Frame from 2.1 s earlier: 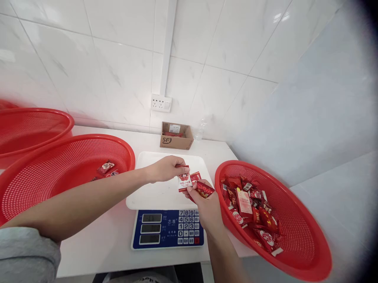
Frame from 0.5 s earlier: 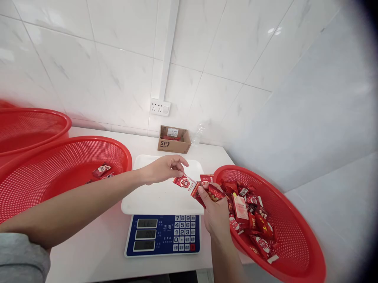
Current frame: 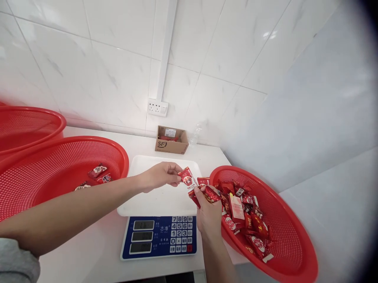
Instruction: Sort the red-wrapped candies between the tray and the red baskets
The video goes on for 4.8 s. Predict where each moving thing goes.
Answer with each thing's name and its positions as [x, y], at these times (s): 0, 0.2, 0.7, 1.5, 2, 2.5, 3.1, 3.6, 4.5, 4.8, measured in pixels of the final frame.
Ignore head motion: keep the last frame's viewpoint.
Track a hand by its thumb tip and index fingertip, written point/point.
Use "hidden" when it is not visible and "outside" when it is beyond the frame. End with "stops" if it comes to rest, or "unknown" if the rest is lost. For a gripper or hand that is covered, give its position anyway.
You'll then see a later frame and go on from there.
red-and-white candy packet: [188, 179] [186, 178] [183, 176] [182, 178] [182, 178] [180, 181] [142, 186] [132, 191] [105, 177] [102, 178]
red-and-white candy packet: [203, 183] [199, 182] [197, 180] [195, 180] [194, 181] [191, 182] [200, 185] [200, 186] [191, 185] [191, 186]
red candy packet with gold print: [210, 194] [206, 194] [205, 192] [202, 192] [201, 193] [200, 195] [208, 197] [208, 200] [200, 197] [202, 200]
left hand: [186, 178]/[186, 177] [182, 177]/[184, 174] [182, 169]/[179, 168] [184, 169]/[180, 173] [186, 181]/[182, 174] [187, 175]/[178, 182] [151, 174]/[152, 166] [134, 186]/[137, 181] [115, 162]/[118, 157] [150, 178]/[159, 173]
right hand: [196, 186]/[202, 191] [192, 186]/[197, 189] [189, 186]/[194, 190] [188, 186]/[193, 190] [186, 187]/[192, 191] [183, 189]/[190, 194] [193, 192]/[197, 192] [193, 195]/[197, 194] [185, 193]/[190, 193] [186, 195]/[189, 195]

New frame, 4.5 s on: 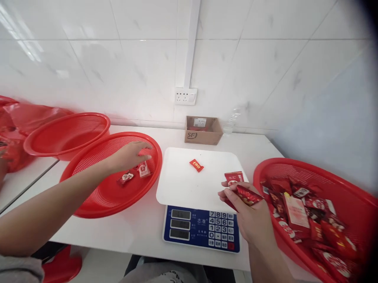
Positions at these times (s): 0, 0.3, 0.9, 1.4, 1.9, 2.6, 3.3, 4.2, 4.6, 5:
red-and-white candy packet: [144, 168] [142, 168] [137, 168] [133, 169] stops
red-and-white candy packet: [234, 180] [235, 182] [229, 186] [217, 183] [213, 171] [215, 178] [221, 176] [216, 180] stops
red candy packet with gold print: [247, 196] [250, 199] [240, 203] [229, 199] [239, 199] [235, 191] [236, 193] [244, 192] stops
left hand: [151, 154]/[153, 150] [184, 170]/[193, 165] [179, 162]/[185, 162] [185, 171]/[183, 172] [213, 167]/[212, 178] [227, 177]/[220, 185] [222, 165]/[218, 173] [216, 169]/[214, 161] stops
right hand: [227, 189]/[232, 189] [228, 191]/[231, 191] [254, 187]/[232, 174] [244, 181]/[222, 172] [244, 185]/[230, 178] [218, 185]/[217, 188] [228, 187]/[222, 179] [225, 187]/[227, 184] stops

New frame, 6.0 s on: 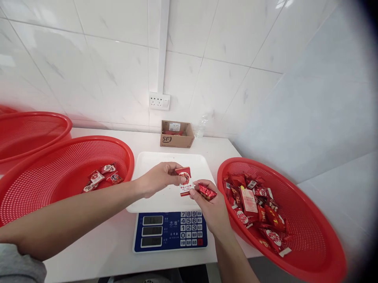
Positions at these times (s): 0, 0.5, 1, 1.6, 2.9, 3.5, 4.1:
red-and-white candy packet: [185, 181] [183, 182] [183, 182] [184, 181] [188, 189] [190, 189] [193, 189]
left hand: [189, 179]/[187, 177] [185, 168]/[183, 176] [186, 168]/[184, 176] [187, 172]/[184, 177] [196, 181]/[187, 187] [197, 182]/[190, 187] [185, 171]/[181, 179]

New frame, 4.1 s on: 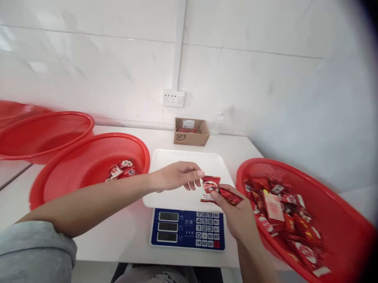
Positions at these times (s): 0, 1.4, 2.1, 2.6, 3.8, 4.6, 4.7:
red-and-white candy packet: [116, 171] hidden [192, 186] [195, 182] [184, 182] stops
red-and-white candy packet: [210, 189] [209, 186] [208, 183] [207, 184] [198, 183] stops
red candy packet with gold print: [230, 196] [227, 193] [226, 191] [225, 192] [216, 192] [219, 195] [220, 195]
right hand: [212, 191]/[212, 188] [209, 188]/[209, 185] [211, 186]/[210, 178] [210, 186]/[209, 179] [201, 188]/[199, 185] [203, 190]/[203, 193] [205, 189]/[205, 191]

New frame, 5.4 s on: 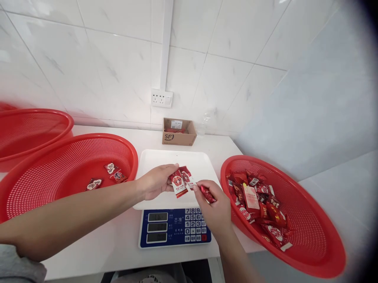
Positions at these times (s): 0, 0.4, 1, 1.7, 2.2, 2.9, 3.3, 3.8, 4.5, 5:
red-and-white candy packet: [178, 184] [179, 186] [184, 188] [93, 176] [51, 178] [51, 178] [51, 178] hidden hidden hidden
red-and-white candy packet: [187, 178] [182, 176] [186, 175] [115, 171] [111, 175] [104, 181] [104, 181] hidden hidden hidden
red candy packet with gold print: [207, 194] [197, 201] [207, 192] [211, 194] [209, 196] [208, 196] [209, 196] [210, 199] [205, 191] [184, 192]
red plastic basket with a few candies: [69, 178] [69, 178] [69, 178] [69, 178] [69, 178] [69, 178] outside outside outside outside
empty red plastic basket: [30, 136] [30, 136] [30, 136] [30, 136] [30, 136] [30, 136] [30, 136] [30, 136] [55, 143] [66, 147]
left hand: [181, 163]/[186, 172] [188, 173]/[187, 173] [192, 173]/[195, 176] [114, 162]/[117, 157] unknown
right hand: [194, 187]/[193, 187] [186, 195]/[184, 193] [192, 189]/[193, 188] [195, 192]/[197, 190] [193, 193]/[195, 192] [193, 191]/[193, 191] [194, 193]/[194, 192] [194, 198]/[195, 196] [208, 180]/[203, 179] [195, 176]/[180, 175]

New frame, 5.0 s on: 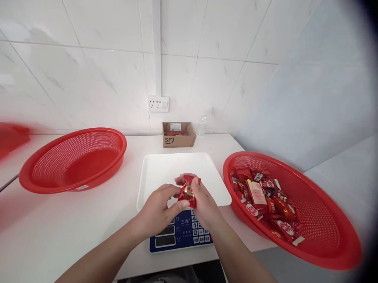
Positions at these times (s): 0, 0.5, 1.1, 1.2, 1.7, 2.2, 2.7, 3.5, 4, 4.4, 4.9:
red candy packet with gold print: [188, 193] [186, 201] [168, 196] [164, 193] [168, 173] stops
dark red flower-print packet: hidden hidden hidden hidden hidden hidden hidden hidden [198, 186] [170, 183] [174, 190]
red packet with white logo and edge: hidden hidden hidden hidden hidden hidden hidden hidden [223, 207] [195, 184] [193, 173]
left hand: [185, 198]/[184, 200] [184, 201]/[176, 215] [152, 194]/[150, 210] [142, 197]/[143, 207] [161, 208]/[167, 190] [177, 202]/[180, 183] [170, 202]/[174, 184] [165, 202]/[170, 187] [190, 190]/[195, 179] [169, 177]/[173, 173] [177, 191]/[172, 199]
right hand: [196, 177]/[182, 178] [185, 183]/[190, 197] [168, 182]/[170, 194] [167, 181]/[167, 190] [190, 189]/[189, 177] [258, 221]/[241, 207] [259, 206]/[249, 198] [251, 187]/[247, 179] [201, 181]/[193, 174] [192, 167]/[190, 159] [199, 193]/[193, 181]

